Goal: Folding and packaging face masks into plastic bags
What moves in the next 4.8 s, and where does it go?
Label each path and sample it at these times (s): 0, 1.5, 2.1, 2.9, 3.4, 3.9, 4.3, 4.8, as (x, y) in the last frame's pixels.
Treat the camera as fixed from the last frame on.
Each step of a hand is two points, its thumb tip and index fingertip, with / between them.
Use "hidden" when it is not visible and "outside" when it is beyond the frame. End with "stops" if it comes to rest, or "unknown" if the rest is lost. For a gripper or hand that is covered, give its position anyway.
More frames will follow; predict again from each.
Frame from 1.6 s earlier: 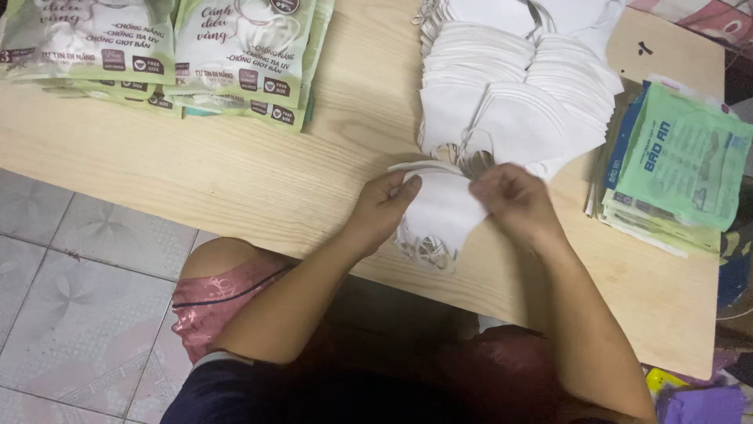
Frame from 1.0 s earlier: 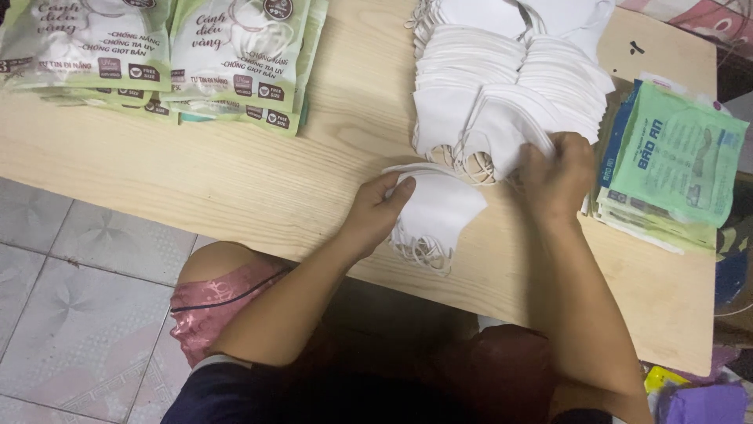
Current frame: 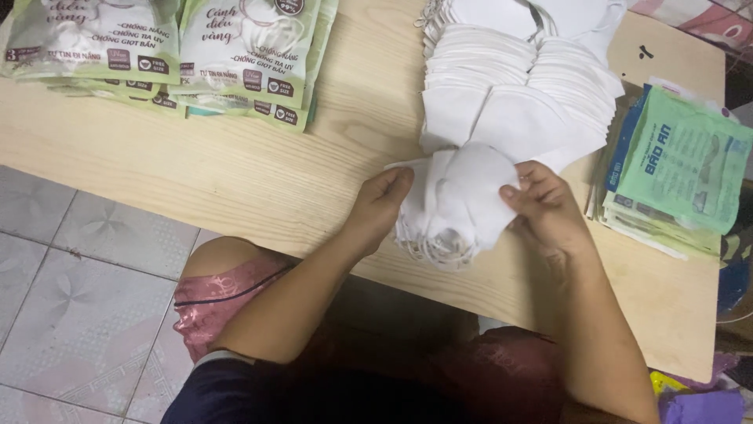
small stack of white face masks: (421, 218) (438, 220) (438, 214) (430, 229) (438, 215) (436, 213) (422, 215) (438, 216)
white face mask: (473, 196) (452, 216) hidden hidden hidden hidden hidden hidden
white face mask: hidden (519, 121) (517, 135) (451, 203) (447, 207) hidden hidden hidden
white face mask: hidden hidden hidden (516, 124) (516, 124) (493, 143) (481, 192) (450, 209)
right hand: (502, 189)/(507, 177) (510, 160)/(517, 154) (542, 142)/(554, 137) (467, 190)/(471, 191) (525, 149)/(557, 117) (537, 145)/(541, 142) (517, 165)/(519, 163) (509, 164)/(510, 157)

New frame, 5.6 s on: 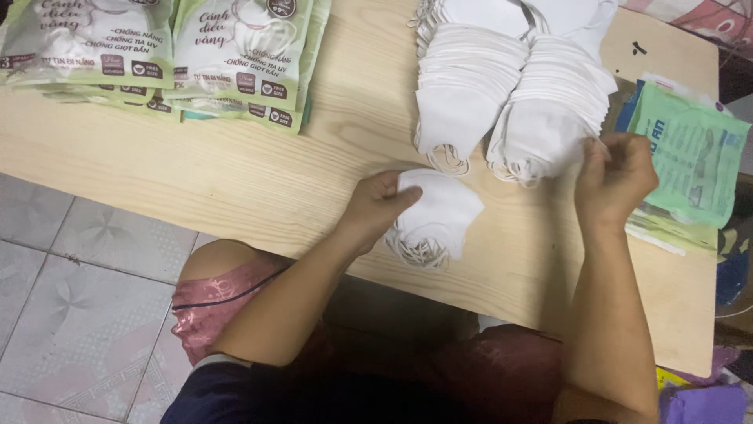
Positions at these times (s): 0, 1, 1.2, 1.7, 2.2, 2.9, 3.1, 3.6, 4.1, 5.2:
small stack of white face masks: (433, 216) (427, 225) (421, 225) (433, 215) (438, 215) (433, 219) (435, 218) (436, 217) (443, 216) (437, 225)
white face mask: (544, 139) (448, 207) (456, 201) (441, 207) (446, 207) hidden hidden hidden hidden hidden
white face mask: hidden hidden hidden (533, 136) (521, 142) (446, 212) (443, 212) hidden hidden hidden
white face mask: hidden hidden hidden hidden hidden hidden hidden (531, 135) (535, 138) (470, 211)
left hand: (418, 191)/(424, 178) (410, 172)/(420, 173) (410, 179)/(418, 176) (423, 186)/(421, 174) (420, 187)/(419, 164) (418, 177)/(421, 181) (413, 181)/(420, 184) (413, 185)/(420, 185) (417, 191)/(429, 177) (420, 187)/(434, 181)
right hand: (594, 140)/(602, 146) (482, 190)/(490, 184) (499, 182)/(503, 175) (472, 193)/(479, 187) (550, 148)/(565, 138) (468, 194)/(474, 190) (491, 164)/(496, 154) (549, 146)/(579, 119) (586, 136)/(591, 138) (540, 153)/(581, 113)

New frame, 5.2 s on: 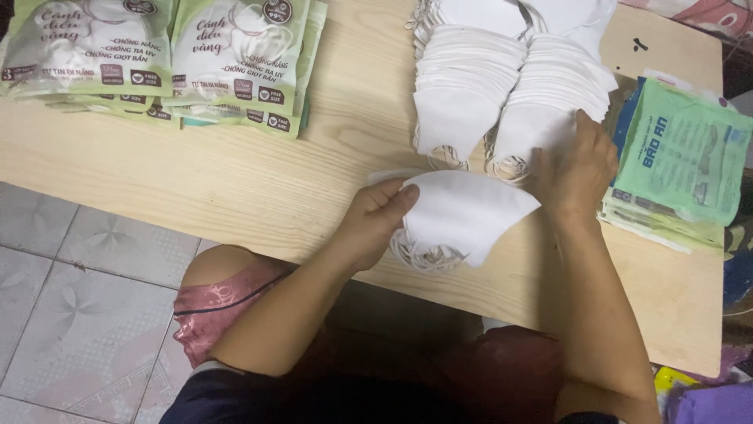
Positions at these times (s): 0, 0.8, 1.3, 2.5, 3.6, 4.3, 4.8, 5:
white face mask: (529, 135) (463, 205) (447, 213) hidden hidden hidden hidden hidden
white face mask: hidden hidden (532, 125) (518, 151) (448, 218) hidden hidden hidden
white face mask: hidden hidden hidden hidden (529, 133) (561, 117) (447, 212) (448, 212)
right hand: (539, 152)/(579, 110) (485, 193)/(488, 189) (535, 146)/(545, 128) (537, 162)/(548, 158) (563, 151)/(572, 131) (623, 127)/(620, 135) (488, 187)/(482, 189) (515, 165)/(513, 155)

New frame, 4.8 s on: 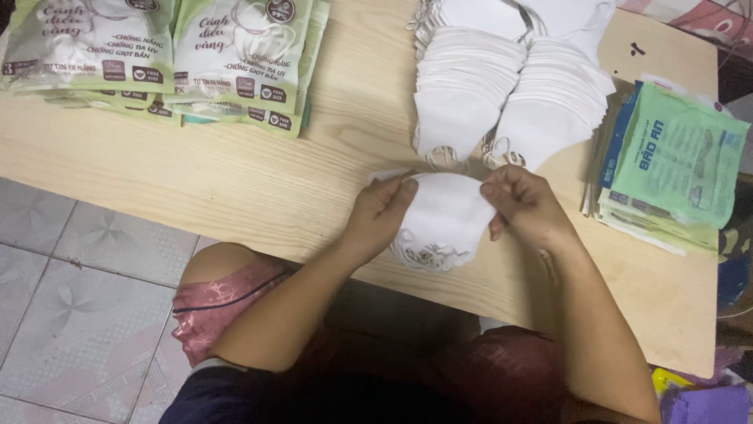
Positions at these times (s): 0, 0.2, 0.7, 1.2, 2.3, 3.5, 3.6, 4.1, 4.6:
small stack of white face masks: (435, 224) (438, 220) (446, 223) (442, 219) (418, 227) hidden hidden hidden hidden
thin bunch of white face masks: hidden hidden hidden hidden (373, 144) (428, 206) (423, 207) (437, 221) (443, 221)
white face mask: (447, 212) (448, 212) (462, 216) hidden hidden hidden hidden hidden hidden
white face mask: hidden hidden hidden hidden hidden (512, 170) (491, 201) (444, 220) (450, 219)
left hand: (412, 177)/(428, 176) (411, 182)/(423, 176) (423, 196)/(434, 197) (407, 194)/(424, 187) (327, 140)/(344, 138) (407, 181)/(425, 181) (407, 182)/(425, 181) (420, 192)/(433, 204) (417, 188)/(433, 195)
right hand: (487, 187)/(482, 189) (515, 166)/(512, 156) (550, 150)/(590, 118) (582, 135)/(598, 142) (423, 227)/(441, 176) (541, 162)/(553, 162) (510, 184)/(524, 173) (459, 197)/(466, 187) (524, 164)/(548, 136)

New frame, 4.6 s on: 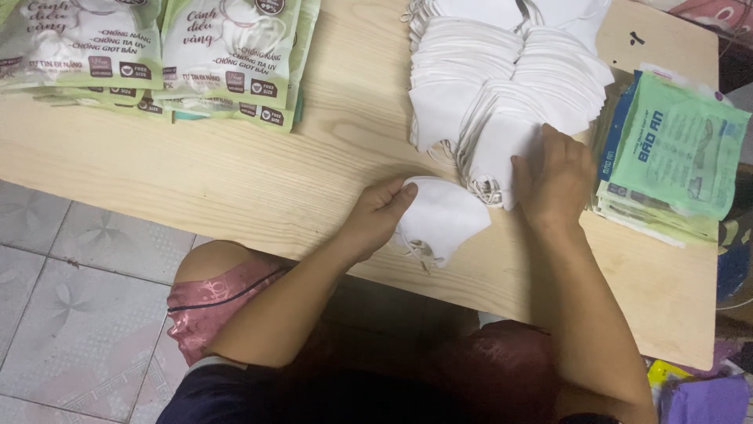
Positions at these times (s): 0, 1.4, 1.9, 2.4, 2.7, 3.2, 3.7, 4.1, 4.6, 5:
thin bunch of white face masks: (440, 217) (413, 218) (430, 219) (415, 216) (428, 221) (432, 214) (430, 213) (428, 212) (409, 213) (413, 215)
white face mask: (504, 153) (446, 211) (439, 221) (466, 203) (445, 224) (439, 211) hidden hidden hidden hidden
white face mask: hidden hidden hidden hidden hidden (503, 152) (500, 154) (510, 153) (451, 208) (441, 210)
left hand: (413, 184)/(430, 191) (408, 176)/(425, 179) (413, 181)/(429, 191) (404, 179)/(422, 183) (409, 178)/(426, 186) (414, 187)/(422, 179) (413, 186)/(421, 178) (408, 182)/(416, 176) (410, 179)/(417, 172) (414, 183)/(422, 182)
right hand: (522, 158)/(546, 129) (457, 199)/(457, 179) (460, 202)/(460, 193) (488, 186)/(493, 175) (447, 202)/(446, 194) (517, 161)/(540, 136) (515, 163)/(536, 135) (528, 155)/(543, 149) (454, 195)/(460, 181) (451, 190)/(454, 182)

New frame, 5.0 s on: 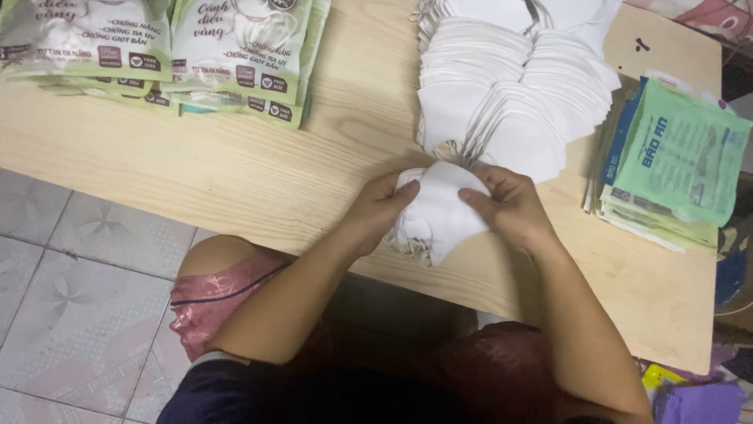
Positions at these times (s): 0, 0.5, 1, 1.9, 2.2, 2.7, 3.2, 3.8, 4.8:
thin bunch of white face masks: (419, 214) (433, 218) (440, 211) (434, 210) (427, 210) (438, 212) (434, 209) (428, 217) (434, 209)
white face mask: hidden hidden (509, 150) (512, 157) (498, 178) (447, 212) hidden hidden hidden
white face mask: hidden hidden hidden hidden hidden (508, 142) (504, 154) (453, 205) (443, 203)
white face mask: hidden hidden hidden hidden hidden hidden hidden (524, 140) (514, 156)
left hand: (421, 182)/(428, 181) (416, 172)/(428, 174) (418, 187)/(421, 151) (411, 193)/(424, 191) (420, 177)/(423, 179) (418, 181)/(428, 186) (415, 183)/(420, 176) (411, 174)/(430, 174) (413, 180)/(426, 180)
right hand: (458, 190)/(461, 182) (452, 196)/(452, 187) (522, 155)/(528, 139) (552, 155)/(566, 151) (526, 168)/(539, 160) (516, 158)/(524, 141) (539, 154)/(546, 149) (478, 182)/(481, 178) (550, 154)/(561, 150)

